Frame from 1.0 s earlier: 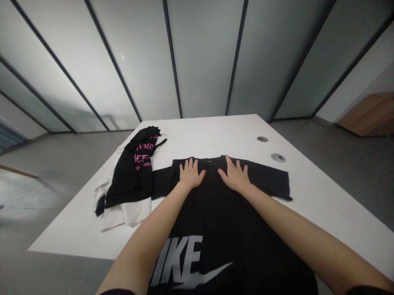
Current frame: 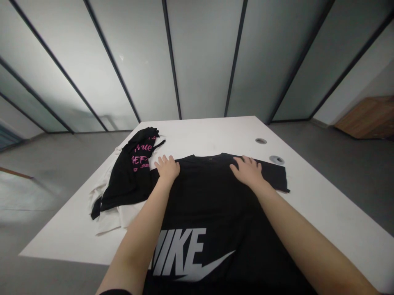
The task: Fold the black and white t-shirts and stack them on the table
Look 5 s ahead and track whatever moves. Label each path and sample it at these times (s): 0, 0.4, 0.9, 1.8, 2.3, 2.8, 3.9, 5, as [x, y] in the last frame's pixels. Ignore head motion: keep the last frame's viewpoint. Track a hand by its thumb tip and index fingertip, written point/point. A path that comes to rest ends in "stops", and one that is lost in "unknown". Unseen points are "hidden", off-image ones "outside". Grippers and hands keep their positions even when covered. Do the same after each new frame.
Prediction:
black Nike t-shirt: [219, 231] [217, 220] [215, 213] [213, 203] stops
left hand: [178, 163]/[172, 160] [194, 168]/[185, 162] [169, 165]/[163, 160] [181, 165]/[175, 159] [172, 164]/[165, 159] [158, 165]/[153, 161] [181, 165]/[181, 158] [191, 168]/[186, 159]
right hand: [231, 165]/[235, 159] [216, 167]/[222, 158] [240, 160]/[246, 156] [210, 163]/[215, 155] [237, 157]/[242, 154] [224, 160]/[225, 156] [232, 151]/[230, 154] [222, 164]/[226, 156]

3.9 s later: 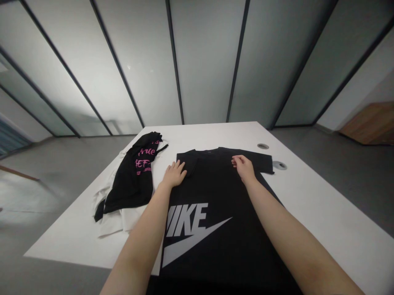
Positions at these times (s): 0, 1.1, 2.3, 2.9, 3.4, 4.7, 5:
left hand: [184, 169]/[183, 162] [193, 172]/[189, 163] [198, 175]/[192, 166] [199, 175]/[193, 166] [199, 175]/[193, 166] [198, 175]/[190, 166] [198, 174]/[190, 165]
right hand: [233, 155]/[232, 159] [224, 168]/[228, 161] [258, 158]/[260, 156] [232, 160]/[234, 154] [227, 164]/[229, 158] [227, 164]/[226, 160] [230, 180]/[231, 170]

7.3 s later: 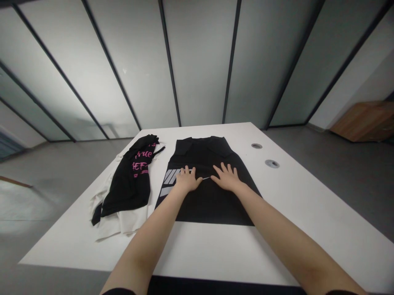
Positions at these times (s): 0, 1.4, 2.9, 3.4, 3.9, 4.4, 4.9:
black Nike t-shirt: [205, 170] [202, 168] [199, 170] [201, 169] [203, 181] [206, 194] [204, 193]
left hand: [202, 177]/[194, 169] [185, 169]/[178, 163] [180, 168]/[172, 163] [197, 167]/[191, 158] [203, 182]/[194, 173] [231, 168]/[225, 165] [228, 164]/[227, 161]
right hand: [211, 176]/[214, 166] [221, 171]/[224, 164] [215, 175]/[219, 166] [208, 180]/[206, 170] [231, 193]/[226, 186] [243, 180]/[243, 174] [237, 184]/[236, 184]

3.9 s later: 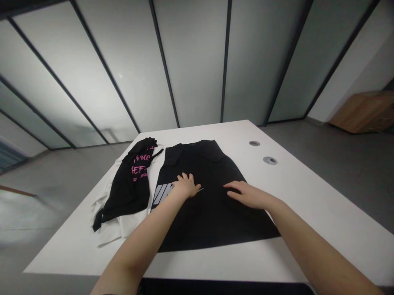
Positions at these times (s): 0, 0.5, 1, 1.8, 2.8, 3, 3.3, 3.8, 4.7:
black Nike t-shirt: [200, 183] [203, 196] [201, 194] [195, 195] [192, 196] [191, 195] [186, 188] [182, 184] [182, 179]
left hand: [200, 184]/[191, 175] [227, 168]/[221, 166] [223, 165]/[223, 161] [203, 164]/[204, 159] [207, 165]/[206, 160] [212, 168]/[206, 161] [207, 163]/[201, 156] [202, 160]/[196, 154] [211, 169]/[204, 161]
right hand: [227, 194]/[223, 187] [239, 180]/[240, 173] [233, 185]/[232, 184] [224, 214]/[209, 194] [213, 202]/[208, 201] [213, 206]/[206, 199] [208, 222]/[202, 198] [206, 223]/[199, 203] [206, 212]/[201, 194]

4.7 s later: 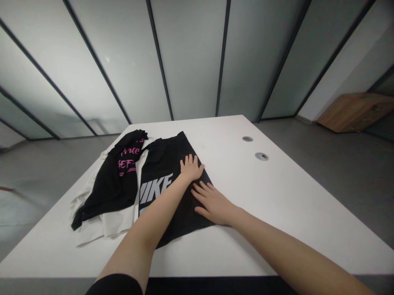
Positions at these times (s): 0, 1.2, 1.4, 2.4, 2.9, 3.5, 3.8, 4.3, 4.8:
black Nike t-shirt: [171, 175] [172, 166] [171, 167] [186, 183] [184, 190] [184, 190] [184, 189] [184, 187] [189, 176]
left hand: [203, 165]/[195, 156] [198, 158]/[194, 151] [198, 154]/[194, 151] [218, 193]/[216, 183] [220, 212]/[211, 190] [220, 213]/[212, 191] [219, 212]/[211, 191] [217, 210]/[210, 192] [211, 212]/[207, 191]
right hand: [194, 209]/[190, 191] [197, 212]/[191, 206] [197, 214]/[191, 208] [218, 174]/[213, 175] [210, 174]/[212, 163] [219, 155]/[226, 147] [212, 162]/[213, 155] [205, 173]/[211, 163] [209, 157]/[213, 150]

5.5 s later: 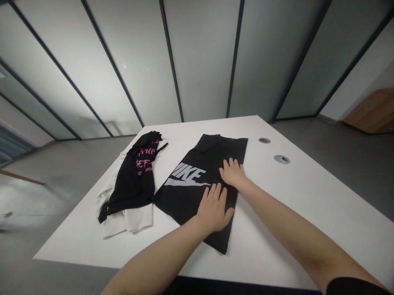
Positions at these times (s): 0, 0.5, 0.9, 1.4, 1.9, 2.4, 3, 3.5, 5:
black Nike t-shirt: [207, 171] [210, 164] [214, 161] [213, 163] [212, 182] [227, 187] [233, 184] [227, 182] [231, 183]
left hand: [233, 209]/[226, 189] [235, 211]/[230, 194] [230, 206]/[225, 201] [246, 239]/[252, 235] [189, 173]/[192, 169] [195, 174]/[195, 174] [189, 170]/[192, 173] [192, 174]/[192, 166] [198, 181]/[191, 170]
right hand: [220, 167]/[224, 161] [221, 160]/[225, 152] [227, 153]/[227, 152] [215, 157]/[217, 150] [211, 175]/[208, 163] [223, 167]/[222, 161] [207, 169]/[208, 158] [199, 180]/[192, 168] [215, 184]/[216, 172]

